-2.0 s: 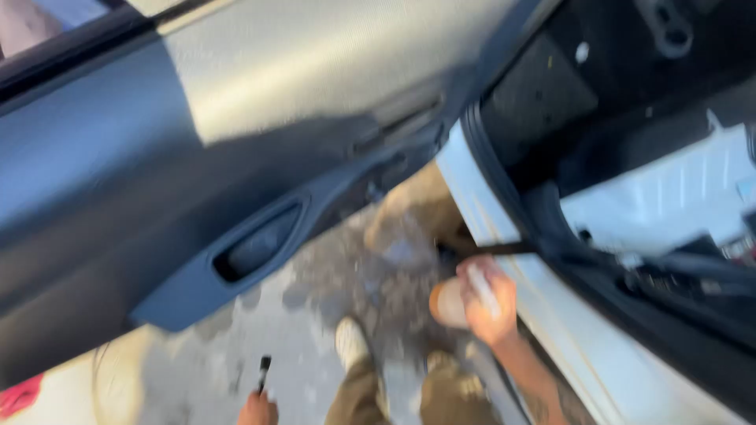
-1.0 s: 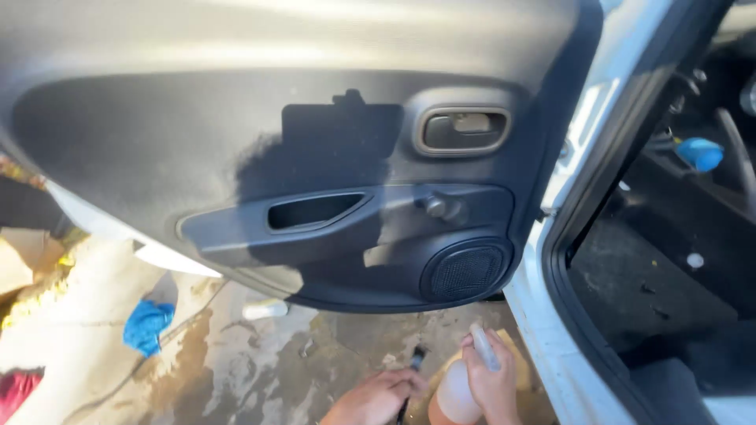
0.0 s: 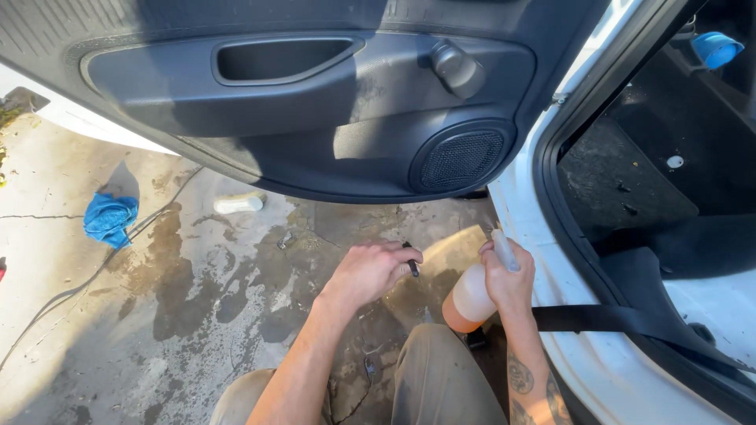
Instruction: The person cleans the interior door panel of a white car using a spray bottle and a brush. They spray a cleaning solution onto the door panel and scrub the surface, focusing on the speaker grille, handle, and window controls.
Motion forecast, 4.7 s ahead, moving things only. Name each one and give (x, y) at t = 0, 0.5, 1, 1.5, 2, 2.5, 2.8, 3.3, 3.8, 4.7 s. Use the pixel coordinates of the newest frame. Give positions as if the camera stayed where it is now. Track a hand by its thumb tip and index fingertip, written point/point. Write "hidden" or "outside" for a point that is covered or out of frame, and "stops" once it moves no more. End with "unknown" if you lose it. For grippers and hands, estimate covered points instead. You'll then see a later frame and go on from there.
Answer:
spray bottle with orange liquid: (478, 289) (452, 291) (475, 277) (394, 302) (326, 288) (343, 290) (398, 286) (480, 293) (459, 308) (510, 281)
black detailing brush: (411, 260) (387, 260) (366, 268) (301, 220) (156, 214) (181, 219) (186, 208) (217, 216) (249, 220) (319, 211)
left hand: (413, 269)/(418, 261) (388, 264)/(392, 259) (369, 272)/(370, 266) (320, 222)/(316, 221) (158, 202)/(170, 196) (179, 202)/(194, 202) (185, 196)/(198, 194) (226, 201)/(235, 201) (260, 209)/(264, 210) (338, 199)/(341, 198)
right hand: (485, 257)/(481, 256) (457, 264)/(454, 260) (491, 253)/(488, 250) (397, 277)/(395, 281) (317, 270)/(313, 275) (334, 270)/(332, 274) (387, 273)/(385, 273) (490, 266)/(487, 265) (462, 282)/(458, 283) (527, 248)/(523, 254)

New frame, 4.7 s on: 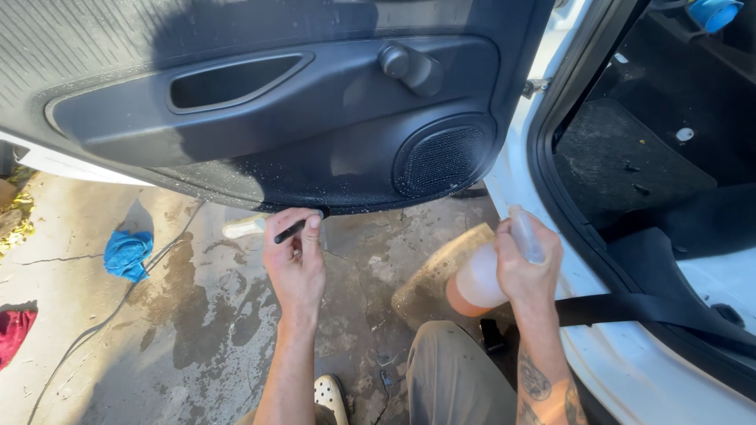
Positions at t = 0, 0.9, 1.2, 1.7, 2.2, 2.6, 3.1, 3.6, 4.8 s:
spray bottle with orange liquid: (489, 273) (465, 285) (456, 295) (453, 281) (488, 266) (497, 248) (517, 223) (533, 226) (545, 217)
black detailing brush: (297, 228) (319, 228) (329, 232) (361, 235) (419, 218) (441, 178) (458, 181) (477, 175) (505, 163)
left hand: (313, 215)/(316, 214) (332, 216)/(336, 216) (346, 225)/(346, 219) (379, 226)/(380, 227) (427, 210)/(437, 218) (443, 152)/(447, 158) (458, 163)/(459, 164) (479, 168)/(481, 169) (511, 149)/(507, 158)
right hand: (500, 239)/(497, 245) (465, 248)/(461, 247) (456, 257)/(450, 260) (449, 251)/(446, 251) (493, 236)/(488, 231) (501, 223)/(492, 216) (522, 202)/(512, 190) (540, 207)/(528, 195) (549, 200)/(537, 189)

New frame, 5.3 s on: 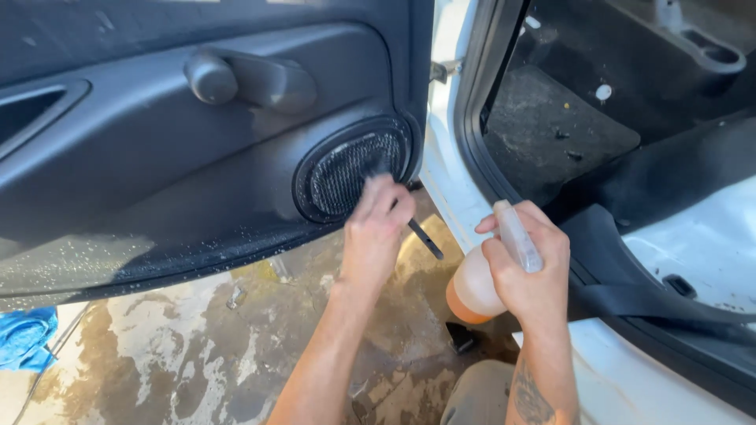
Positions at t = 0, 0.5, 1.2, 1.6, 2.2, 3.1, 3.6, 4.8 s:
black detailing brush: (406, 215) (400, 221) (396, 225) (399, 224) (399, 232) (397, 235) (380, 235) (378, 234)
left hand: (405, 200)/(404, 204) (390, 195)/(398, 205) (395, 217)/(406, 216) (386, 210)/(392, 214) (391, 225)/(399, 227) (397, 206)/(395, 217) (372, 223)/(381, 227) (387, 199)/(387, 212)

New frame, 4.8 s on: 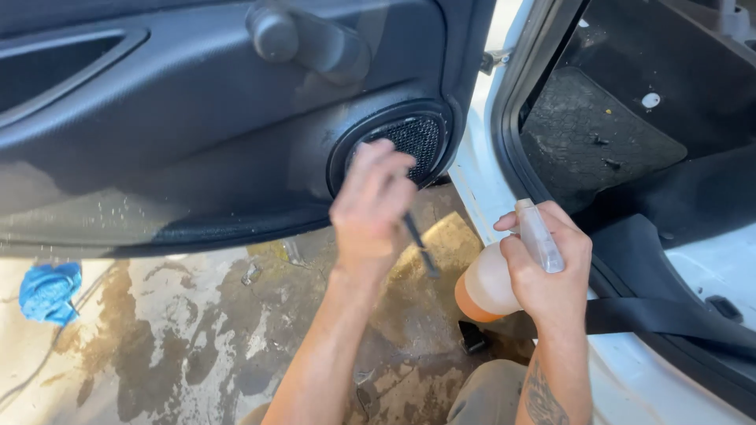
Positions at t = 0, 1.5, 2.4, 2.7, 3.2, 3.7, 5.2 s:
black detailing brush: (400, 214) (427, 214) (435, 201) (430, 199) (459, 198) (447, 203) (417, 185)
left hand: (413, 178)/(411, 191) (454, 192)/(449, 207) (456, 168)/(448, 193) (457, 165)/(444, 188) (491, 179)/(471, 193) (475, 159)/(466, 177) (432, 151)/(443, 147)
right hand: (513, 245)/(497, 232) (516, 243)/(501, 230) (520, 243)/(506, 231) (526, 242)/(512, 231) (520, 246)/(507, 231) stops

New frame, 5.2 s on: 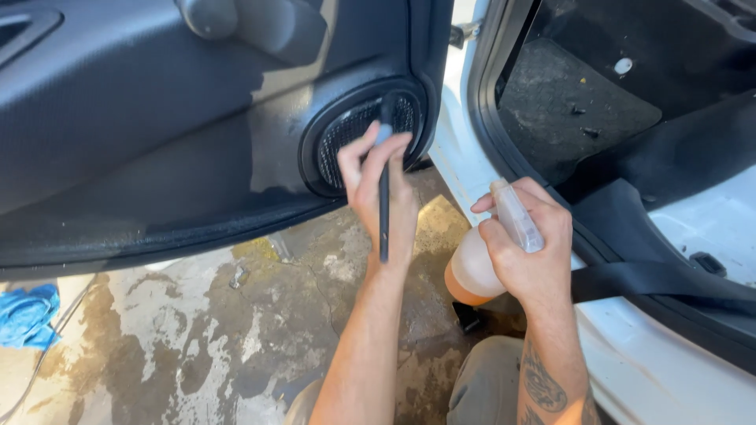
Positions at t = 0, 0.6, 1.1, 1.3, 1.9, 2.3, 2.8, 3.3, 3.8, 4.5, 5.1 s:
spray bottle with orange liquid: (484, 254) (487, 254) (487, 252) (492, 253) (496, 254) (515, 247) (509, 243) (509, 240) (510, 242) (501, 242) (500, 240)
black detailing brush: (385, 177) (415, 179) (398, 180) (404, 169) (452, 165) (448, 152) (449, 154) (447, 176) (425, 178) (420, 181) (431, 181)
left hand: (398, 141)/(408, 135) (427, 147)/(444, 145) (418, 130)/(423, 132) (417, 135)/(431, 128) (439, 151)/(453, 159) (436, 144)/(447, 147) (447, 137)/(454, 141) (444, 176)/(450, 180) (436, 160)/(437, 181) (438, 143)/(437, 179) (449, 170)/(443, 182)
right hand: (492, 226)/(475, 215) (491, 226)/(476, 215) (494, 225)/(476, 213) (495, 226)/(480, 214) (500, 228)/(495, 211) (534, 214)/(524, 198) (528, 210)/(519, 195) (529, 208)/(520, 190) (528, 210)/(518, 195) (519, 211)/(508, 194) (520, 210)/(510, 190)

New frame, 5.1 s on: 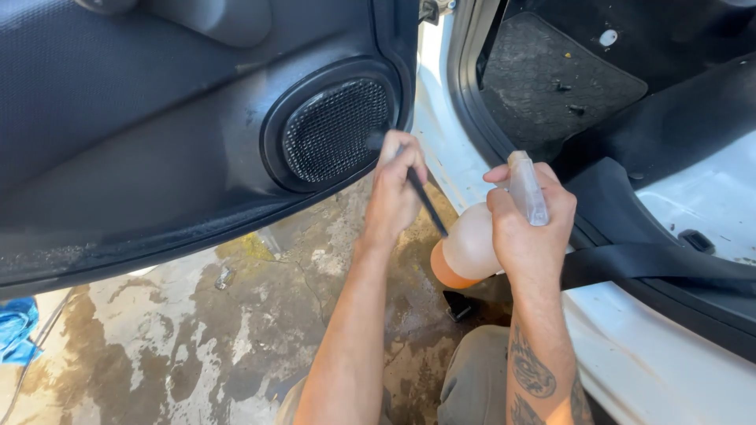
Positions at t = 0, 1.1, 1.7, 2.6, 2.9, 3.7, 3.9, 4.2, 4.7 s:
spray bottle with orange liquid: (481, 235) (475, 242) (472, 245) (472, 241) (468, 248) (376, 262) (376, 285) (385, 299) (426, 252)
black detailing brush: (410, 178) (399, 200) (379, 234) (331, 216) (356, 235) (283, 278) (187, 300) (153, 300) (214, 262)
left hand: (427, 166)/(422, 179) (406, 182)/(410, 202) (387, 217)/(386, 233) (357, 203)/(347, 205) (370, 214)/(362, 229) (281, 247)/(285, 239) (201, 255)/(213, 254) (163, 247)/(185, 232) (249, 230)/(242, 226)
right hand: (498, 203)/(487, 183) (490, 211)/(477, 192) (487, 214)/(474, 197) (487, 209)/(480, 193) (480, 213)/(473, 197) (344, 209)/(358, 234) (341, 235)/(365, 262) (356, 248)/(373, 274) (420, 189)/(425, 214)

